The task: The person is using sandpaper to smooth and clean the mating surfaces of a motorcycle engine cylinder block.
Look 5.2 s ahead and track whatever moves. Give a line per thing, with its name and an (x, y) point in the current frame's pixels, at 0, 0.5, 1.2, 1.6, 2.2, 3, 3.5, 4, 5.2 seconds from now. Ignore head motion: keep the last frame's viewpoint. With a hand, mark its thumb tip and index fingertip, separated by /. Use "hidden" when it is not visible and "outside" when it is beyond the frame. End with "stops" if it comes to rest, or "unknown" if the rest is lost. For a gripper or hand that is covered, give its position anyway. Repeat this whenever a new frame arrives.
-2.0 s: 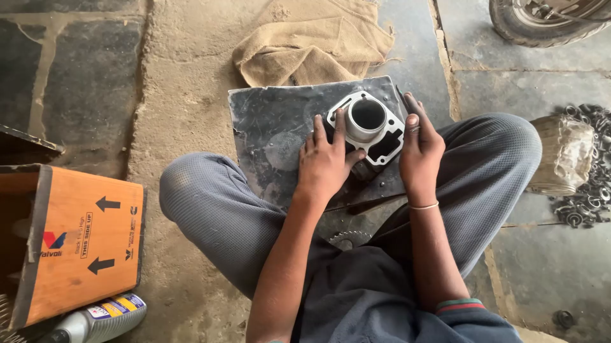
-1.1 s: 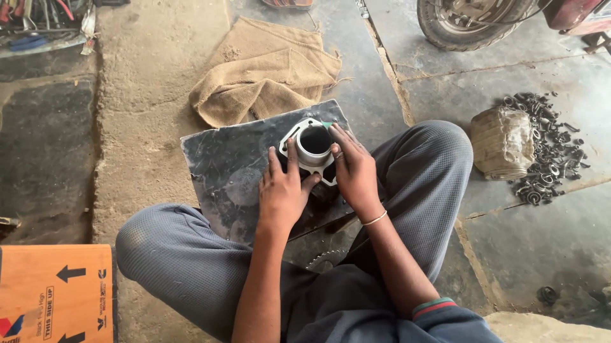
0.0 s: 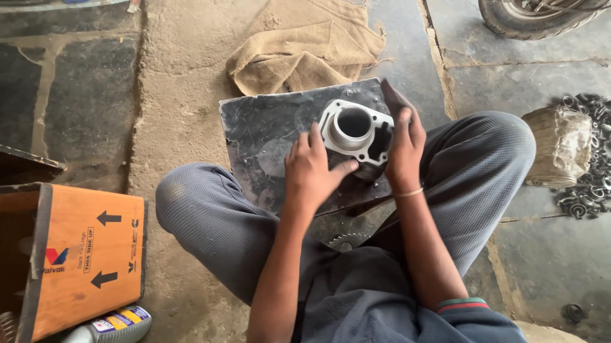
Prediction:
metal engine cylinder block: (356, 135) (347, 129) (351, 126) (346, 122) (344, 121) stops
small green sandpaper piece: (390, 96) (349, 68) (356, 113) (348, 113) (354, 110) (344, 106) (347, 110) stops
left hand: (357, 165)/(312, 122) (383, 189)/(340, 174) (355, 149)/(328, 105) (361, 146)/(325, 108) (353, 148)/(323, 110) (348, 153)/(321, 111) stops
right hand: (407, 106)/(391, 88) (371, 62)/(349, 64) (356, 139)/(358, 117) (356, 135)/(355, 115) (358, 132)/(358, 114) (346, 133)/(348, 109) stops

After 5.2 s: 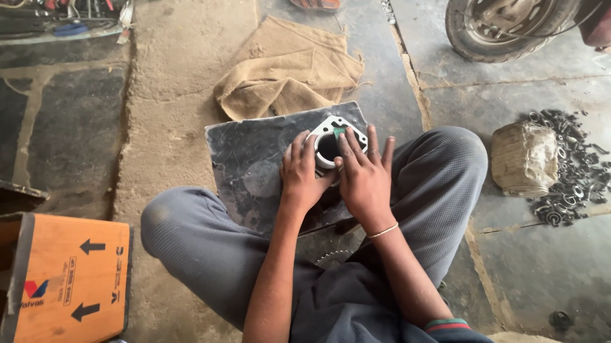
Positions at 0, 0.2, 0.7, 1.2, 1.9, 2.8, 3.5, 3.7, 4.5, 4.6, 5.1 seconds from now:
small green sandpaper piece: (340, 133) (342, 132) (342, 133) (334, 128) (341, 134) (332, 128) (323, 122) (332, 124) (335, 122) (323, 119) (317, 124)
left hand: (340, 172)/(315, 135) (340, 171)/(315, 134) (340, 172)/(315, 134) (340, 174)/(313, 135) (342, 172)/(316, 134) (339, 178)/(314, 139) (340, 177)/(313, 138) (342, 171)/(296, 131) stops
right hand: (339, 158)/(342, 136) (339, 158)/(343, 135) (339, 158)/(343, 135) (337, 149)/(337, 131) (345, 158)/(343, 137) (332, 145)/(333, 129) (326, 149)/(322, 129) (336, 142)/(334, 126) (339, 136)/(338, 124) (332, 153)/(323, 133) (326, 149)/(320, 136)

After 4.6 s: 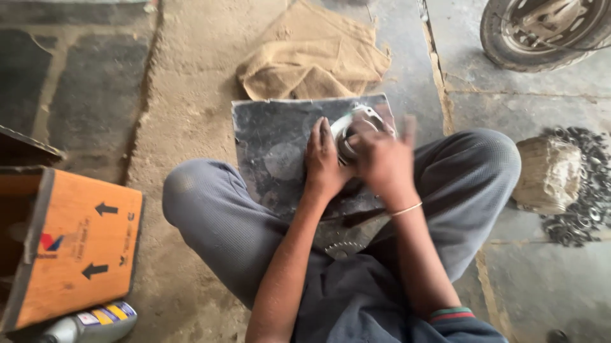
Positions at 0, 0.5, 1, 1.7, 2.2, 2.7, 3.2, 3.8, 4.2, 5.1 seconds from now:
small green sandpaper piece: (355, 109) (348, 113) (356, 109) (363, 107) (339, 118) (345, 117) (358, 121) (373, 126) (366, 120) (375, 129)
left hand: (365, 163)/(323, 120) (360, 167)/(322, 121) (363, 160)/(325, 119) (363, 160)/(323, 115) (355, 149)/(325, 119) (360, 158)/(324, 117) (370, 161)/(326, 118) (370, 160)/(328, 120) (368, 159)/(330, 119) (366, 160)/(341, 122)
right hand: (360, 145)/(353, 123) (355, 140)/(350, 125) (352, 140)/(356, 114) (368, 125)/(366, 109) (349, 148)/(341, 123) (354, 145)/(348, 122) (384, 143)/(382, 128) (374, 150)/(373, 129) (366, 144)/(369, 124) (372, 155)/(375, 133)

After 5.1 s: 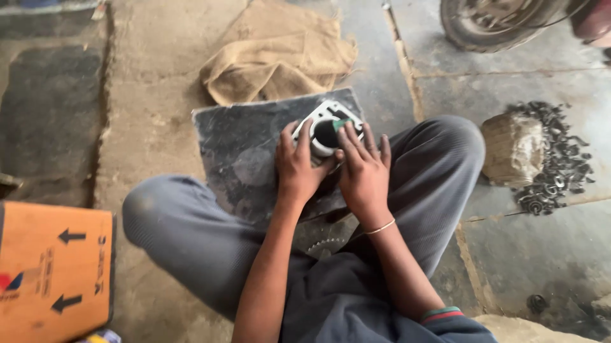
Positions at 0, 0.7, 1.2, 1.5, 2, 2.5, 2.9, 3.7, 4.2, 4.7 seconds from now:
metal engine cylinder block: (328, 132) (322, 133) (326, 123) (325, 124) (318, 127) (315, 121) (308, 125) (317, 123) (312, 122) (311, 119)
small green sandpaper piece: (341, 125) (328, 125) (349, 113) (348, 118) (352, 116) (318, 127) (331, 119) (353, 113) (338, 109) (348, 112)
left hand: (337, 156)/(307, 120) (332, 159)/(304, 123) (329, 149)/(308, 109) (324, 149)/(304, 115) (319, 152)/(297, 120) (311, 140)/(295, 120) (307, 148)/(292, 123) (318, 150)/(298, 114) stops
right hand: (341, 151)/(341, 129) (331, 146)/(330, 126) (344, 146)/(349, 117) (337, 150)/(344, 123) (337, 149)/(343, 121) (316, 165)/(315, 132) (328, 148)/(331, 121) (341, 142)/(344, 118) (334, 140)/(340, 115) (335, 145)/(343, 116)

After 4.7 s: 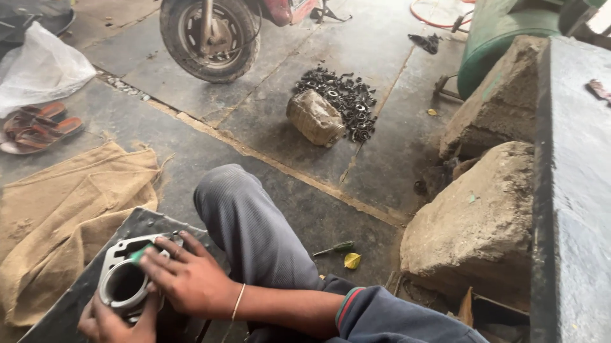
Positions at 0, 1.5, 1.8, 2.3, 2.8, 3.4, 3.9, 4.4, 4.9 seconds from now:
small green sandpaper piece: (141, 254) (119, 292) (114, 299) (119, 279) (134, 259) (128, 268) (133, 267) (98, 319) (125, 263)
right hand: (157, 288)/(140, 261) (153, 317)/(126, 296) (154, 314)/(125, 301) (151, 303)/(126, 281) (152, 294)/(129, 271) (152, 302)/(130, 278) (156, 302)/(131, 277) (149, 321)/(116, 312) (146, 296)/(126, 272)

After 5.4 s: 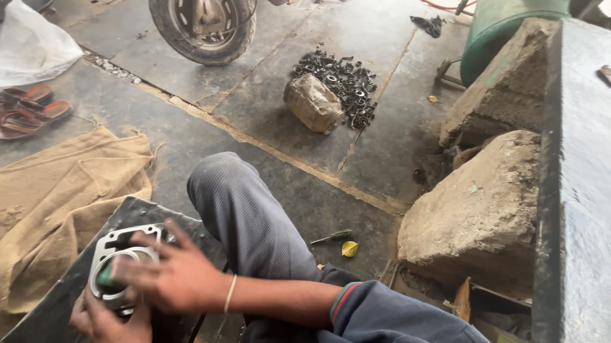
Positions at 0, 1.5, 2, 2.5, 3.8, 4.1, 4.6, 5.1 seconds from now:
metal engine cylinder block: (125, 266) (127, 270) (127, 268) (133, 268) (142, 260) (150, 260) (155, 268) (152, 270)
small green sandpaper piece: (108, 276) (105, 290) (108, 277) (121, 261) (126, 255) (132, 257) (134, 281) (123, 305)
left hand: (145, 291)/(101, 287) (138, 288)/(103, 289) (150, 292)/(104, 282) (159, 290)/(101, 283) (160, 287)/(108, 280) (169, 281)/(114, 277) (179, 282)/(125, 279) (176, 285)/(120, 283)
right hand: (131, 299)/(108, 279) (136, 315)/(111, 297) (136, 306)/(114, 284) (146, 286)/(122, 264) (150, 288)/(128, 263) (157, 283)/(135, 263) (161, 298)/(135, 283) (162, 314)/(134, 303)

